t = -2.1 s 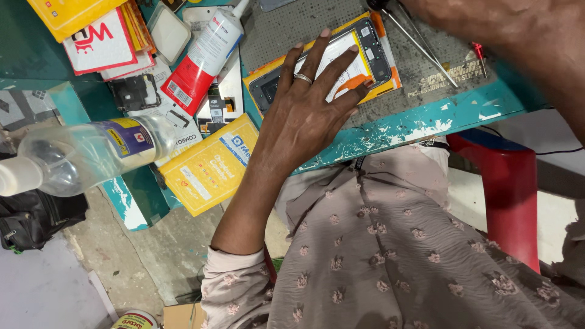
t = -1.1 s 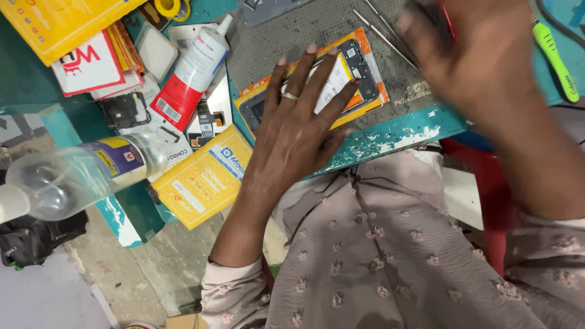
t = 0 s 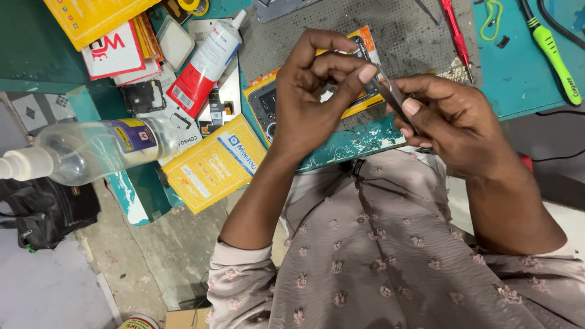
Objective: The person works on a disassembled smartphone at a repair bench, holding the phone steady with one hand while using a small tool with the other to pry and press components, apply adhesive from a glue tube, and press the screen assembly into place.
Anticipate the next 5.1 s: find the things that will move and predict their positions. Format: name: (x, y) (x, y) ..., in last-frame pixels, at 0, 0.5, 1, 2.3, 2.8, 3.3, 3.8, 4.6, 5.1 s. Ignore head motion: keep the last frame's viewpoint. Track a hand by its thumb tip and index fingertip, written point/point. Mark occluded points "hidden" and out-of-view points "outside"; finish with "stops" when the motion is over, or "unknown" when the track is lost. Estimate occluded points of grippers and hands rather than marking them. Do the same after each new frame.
metal tweezers: (395, 97) (417, 82) (383, 69) (383, 68) (385, 74) (382, 66) (382, 65) (370, 46) (363, 35)
left hand: (367, 74)/(350, 51) (287, 44)/(275, 47) (361, 109)/(344, 70) (350, 115)/(360, 84) (353, 111)/(359, 85) (356, 112)/(359, 88) (356, 108)/(359, 83) (352, 107)/(358, 87) (347, 116)/(358, 93)
right hand: (408, 104)/(391, 91) (432, 106)/(427, 82) (414, 111)/(398, 85) (398, 126)/(383, 78) (394, 129)/(380, 84) (394, 113)/(379, 76) (394, 111)/(376, 73) (390, 98)/(369, 55) (375, 96)/(360, 52)

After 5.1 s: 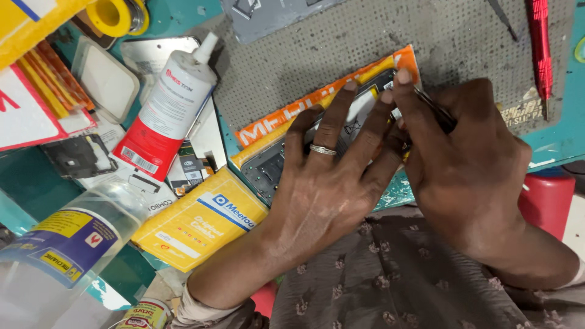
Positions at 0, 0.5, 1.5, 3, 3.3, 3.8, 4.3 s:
metal tweezers: (441, 111) (440, 110) (456, 134) (451, 98) (457, 102) (473, 164) (465, 157)
right hand: (413, 137)/(400, 84) (415, 126)/(397, 78) (438, 150)/(418, 107) (439, 117)/(421, 87) (430, 116)/(411, 85) (450, 173)/(435, 133) (443, 155)/(427, 120)

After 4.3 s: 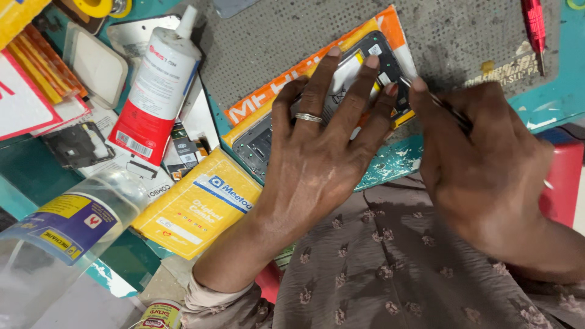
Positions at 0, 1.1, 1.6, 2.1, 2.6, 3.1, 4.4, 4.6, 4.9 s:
metal tweezers: (457, 116) (445, 95) (415, 105) (406, 95) (416, 86) (436, 96) (465, 40) (467, 47) (436, 35)
left hand: (371, 124)/(386, 92) (383, 128)/(384, 93) (373, 127)/(375, 87) (372, 126)/(371, 85) (376, 128)/(381, 89) (377, 128)/(382, 93) (371, 109)/(378, 75) (370, 110)/(377, 75) (369, 101)/(379, 64)
right hand: (436, 118)/(415, 81) (455, 107)/(456, 76) (417, 127)/(402, 78) (407, 124)/(395, 72) (451, 122)/(434, 83) (455, 121)/(433, 98) (441, 99)/(411, 51) (436, 101)/(408, 54) (443, 74)/(410, 36)

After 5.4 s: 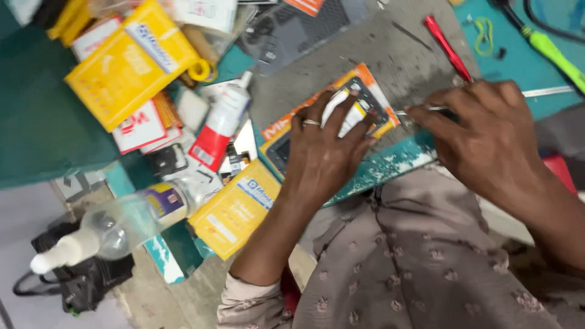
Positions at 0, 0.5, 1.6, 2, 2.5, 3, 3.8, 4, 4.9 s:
metal tweezers: (443, 109) (431, 108) (385, 88) (384, 84) (419, 58) stops
green and black toothbrush: (539, 41) (539, 41) (539, 41) (539, 41) (538, 39) (402, 96) (426, 141) (436, 114) (425, 139)
right hand: (443, 132)/(414, 110) (427, 128)/(403, 115) (386, 118)/(372, 83) (386, 116)/(370, 87) (523, 46)/(524, 24) (406, 107)/(380, 81) (452, 173)/(420, 136) (446, 147)/(419, 109) (433, 163)/(409, 127)

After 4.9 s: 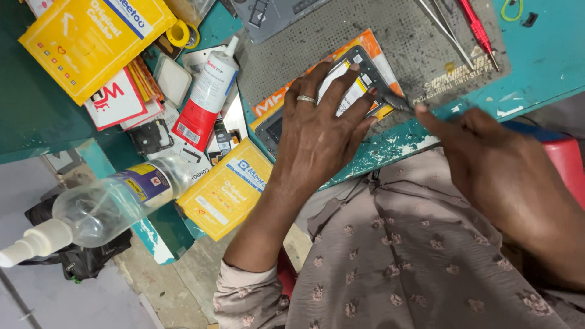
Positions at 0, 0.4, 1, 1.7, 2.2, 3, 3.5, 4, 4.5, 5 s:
green and black toothbrush: (434, 119) (412, 76) (416, 81) (437, 115) (432, 63) (418, 85) (408, 76) (462, 129) (411, 86) (545, 96)
right hand: (441, 145)/(417, 105) (415, 100)/(394, 65) (415, 110)/(393, 69) (454, 143)/(424, 104) (412, 88)/(390, 41) (420, 110)/(396, 76) (405, 104)/(386, 63) (452, 151)/(433, 113) (404, 105)/(381, 58) (540, 120)/(523, 87)

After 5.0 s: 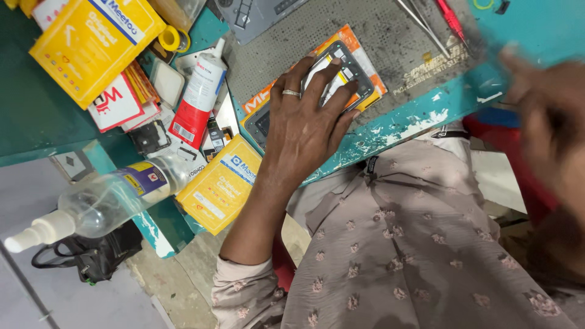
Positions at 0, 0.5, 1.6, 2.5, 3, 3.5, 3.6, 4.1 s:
opened smartphone: (309, 96) (310, 99) (327, 82) stops
orange and yellow packet: (314, 92) (315, 97) (330, 79) stops
green and black toothbrush: (521, 78) outside outside outside outside hidden hidden hidden
dark brown bottle: hidden hidden hidden hidden (455, 29) (442, 38) (441, 40) (431, 40)
left hand: (356, 111)/(356, 82) (318, 145)/(281, 62) (379, 183)/(309, 103) (362, 157)/(358, 82) (365, 158)/(364, 92) (362, 159)/(358, 96) stops
right hand: (520, 102)/(499, 70) (463, 84)/(472, 56) (392, 94)/(379, 45) unknown

